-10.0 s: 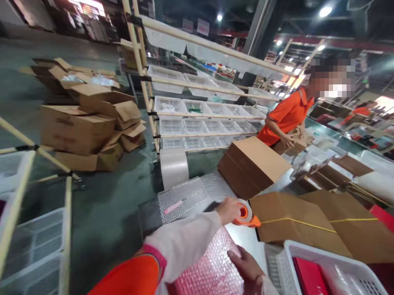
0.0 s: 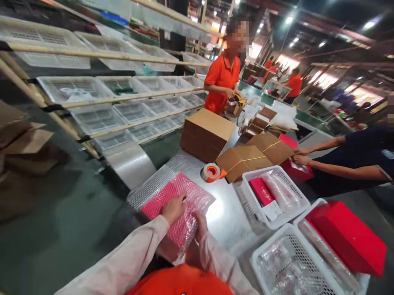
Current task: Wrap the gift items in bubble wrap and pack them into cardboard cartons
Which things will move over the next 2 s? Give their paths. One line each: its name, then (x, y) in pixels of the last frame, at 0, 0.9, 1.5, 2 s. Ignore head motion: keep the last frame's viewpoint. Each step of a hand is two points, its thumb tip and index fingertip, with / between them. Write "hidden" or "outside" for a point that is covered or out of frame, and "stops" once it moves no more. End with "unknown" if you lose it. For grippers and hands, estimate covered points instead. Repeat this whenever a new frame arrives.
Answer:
small pink utility knife: (183, 199) (189, 201) (191, 208) (191, 208)
left hand: (182, 203)/(185, 197) (189, 201)/(187, 202) (192, 210)/(191, 203) (189, 208)/(190, 207)

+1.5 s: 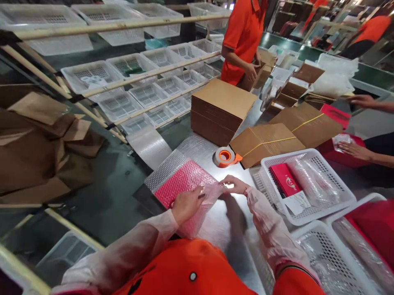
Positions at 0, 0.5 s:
right hand: (222, 193)/(219, 186) (219, 183)/(221, 188)

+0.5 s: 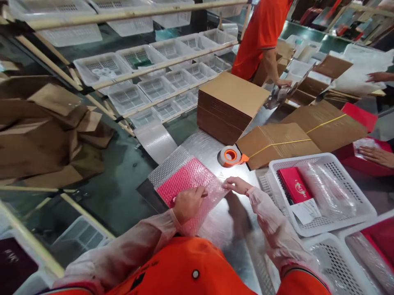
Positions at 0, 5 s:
red gift box: (188, 190) (199, 198)
bubble wrap sheet: (198, 193) (206, 195)
left hand: (201, 196)/(202, 195) (182, 185)/(184, 191)
right hand: (222, 184)/(224, 189) (179, 177)/(183, 171)

